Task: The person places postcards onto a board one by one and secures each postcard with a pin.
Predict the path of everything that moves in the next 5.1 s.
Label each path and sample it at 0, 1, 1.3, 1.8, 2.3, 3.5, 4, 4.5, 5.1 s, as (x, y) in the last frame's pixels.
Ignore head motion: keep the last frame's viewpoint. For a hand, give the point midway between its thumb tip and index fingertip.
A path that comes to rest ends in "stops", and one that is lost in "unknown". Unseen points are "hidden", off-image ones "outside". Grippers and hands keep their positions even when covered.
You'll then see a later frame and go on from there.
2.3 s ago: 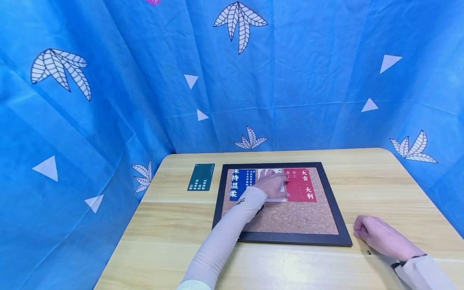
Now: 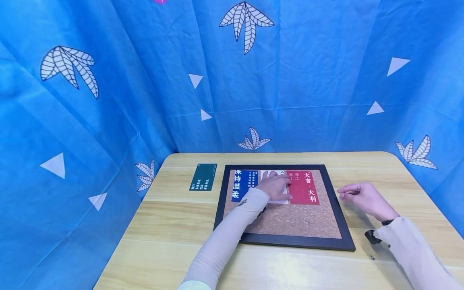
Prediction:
small metal pushpin: (337, 191) (324, 173) (320, 170) (312, 169) (309, 170) hidden hidden hidden hidden
right hand: (337, 195) (323, 176) (320, 172) (313, 171) (309, 172) (307, 174) (308, 174) (306, 173) (304, 172)

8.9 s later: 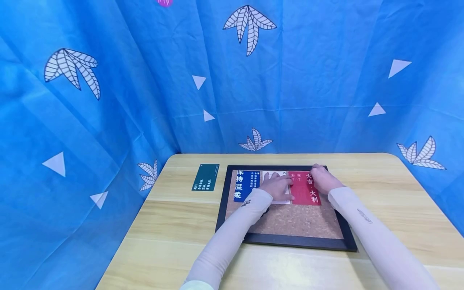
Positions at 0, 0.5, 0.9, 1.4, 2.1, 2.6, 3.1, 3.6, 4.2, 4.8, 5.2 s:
left hand: (292, 191) (292, 191) (292, 191) (292, 191) (293, 192) (288, 180) (255, 162) (213, 165) (192, 179) (198, 186) (198, 187)
right hand: (311, 179) (323, 171) (332, 179) (332, 186) stops

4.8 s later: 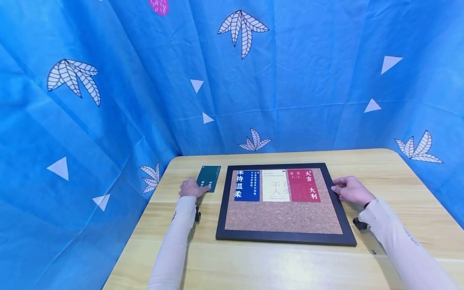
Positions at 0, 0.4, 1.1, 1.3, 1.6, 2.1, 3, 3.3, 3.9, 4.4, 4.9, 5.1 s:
dark green postcard: (207, 179) (206, 179) (202, 177) (202, 175) (202, 174) (202, 172) (214, 163) (223, 162) (239, 167) (251, 176) (262, 189) (266, 196)
left hand: (199, 187) (199, 188) (189, 181) (188, 180) (187, 180) (187, 178) (198, 168) (206, 166) (221, 169) (232, 177) (242, 187) (246, 191)

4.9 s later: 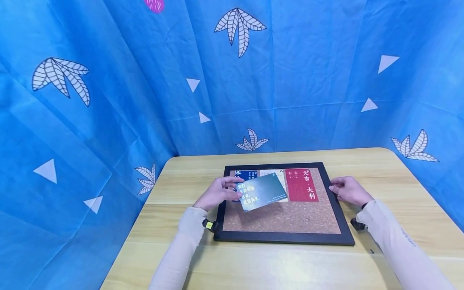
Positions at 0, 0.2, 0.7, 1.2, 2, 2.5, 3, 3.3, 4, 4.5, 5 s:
dark green postcard: (261, 191) (265, 198) (270, 212) (275, 216) stops
left hand: (240, 188) (244, 193) (252, 205) (256, 209) (262, 215) (261, 215) (261, 216) (262, 216) stops

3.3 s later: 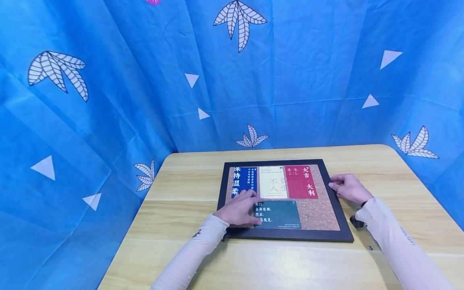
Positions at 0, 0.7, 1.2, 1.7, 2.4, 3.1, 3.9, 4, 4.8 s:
right hand: (328, 182) (328, 182) (328, 182) (328, 182) (329, 183) (330, 183) (344, 197) (348, 200) (360, 229)

